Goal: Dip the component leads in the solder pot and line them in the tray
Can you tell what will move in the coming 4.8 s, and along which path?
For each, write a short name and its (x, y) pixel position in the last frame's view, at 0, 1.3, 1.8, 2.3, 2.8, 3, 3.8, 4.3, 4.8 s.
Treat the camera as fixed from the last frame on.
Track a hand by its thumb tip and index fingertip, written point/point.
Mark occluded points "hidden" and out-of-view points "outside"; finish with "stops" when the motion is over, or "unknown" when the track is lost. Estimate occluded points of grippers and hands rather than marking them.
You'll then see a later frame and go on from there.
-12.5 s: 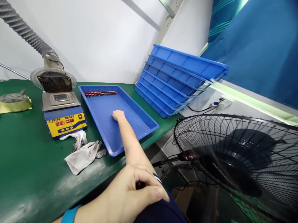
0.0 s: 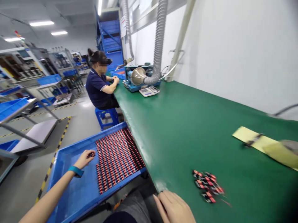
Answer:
bunch of red and black components: (91, 154) (192, 177) (192, 177) (192, 177) (192, 177) (192, 177) hidden hidden hidden
bunch of red and black components: hidden (98, 167) (97, 168) (97, 170) (95, 172) (92, 169) (187, 166) (190, 168) (190, 168)
left hand: (98, 155)/(98, 152) (101, 168)/(101, 162) (99, 173)/(99, 166) (99, 176)/(102, 168) (99, 173)/(99, 168) (98, 169)/(98, 166) (188, 174)/(195, 164) (114, 160)/(116, 155) (102, 180)/(103, 173)

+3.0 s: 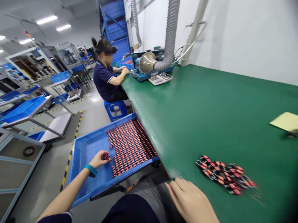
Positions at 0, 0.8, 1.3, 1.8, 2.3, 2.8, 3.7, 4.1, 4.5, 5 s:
bunch of red and black components: (106, 157) (205, 156) (208, 158) (208, 158) (208, 158) (208, 158) hidden hidden hidden hidden
bunch of red and black components: hidden hidden hidden (115, 171) (113, 171) (111, 168) (197, 153) stops
left hand: (111, 157)/(110, 154) (206, 164)/(216, 154) (125, 149)/(127, 144) (115, 167)/(115, 161) (115, 175)/(115, 167) (116, 169)/(115, 165) (167, 150)/(169, 135) (117, 173)/(120, 161) (118, 167)/(120, 153) (117, 166)/(119, 155)
right hand: (170, 184)/(172, 194) (170, 184)/(174, 193) (172, 185)/(173, 195) (171, 184)/(172, 193) (170, 183)/(172, 193) (171, 183)/(172, 193) (168, 187)/(171, 199) stops

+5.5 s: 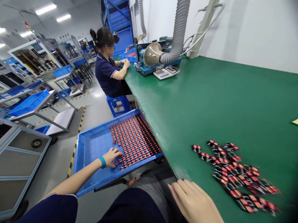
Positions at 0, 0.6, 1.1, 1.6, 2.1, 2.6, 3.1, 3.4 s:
bunch of red and black components: (118, 159) (119, 160) (118, 159) (167, 134) (205, 144) stops
left hand: (120, 164)/(122, 155) (119, 164)/(122, 155) (121, 162)/(122, 156) (159, 139)/(166, 132) (151, 137)/(161, 129) (123, 171)/(126, 163) (120, 172)/(126, 167) (118, 172)/(123, 166)

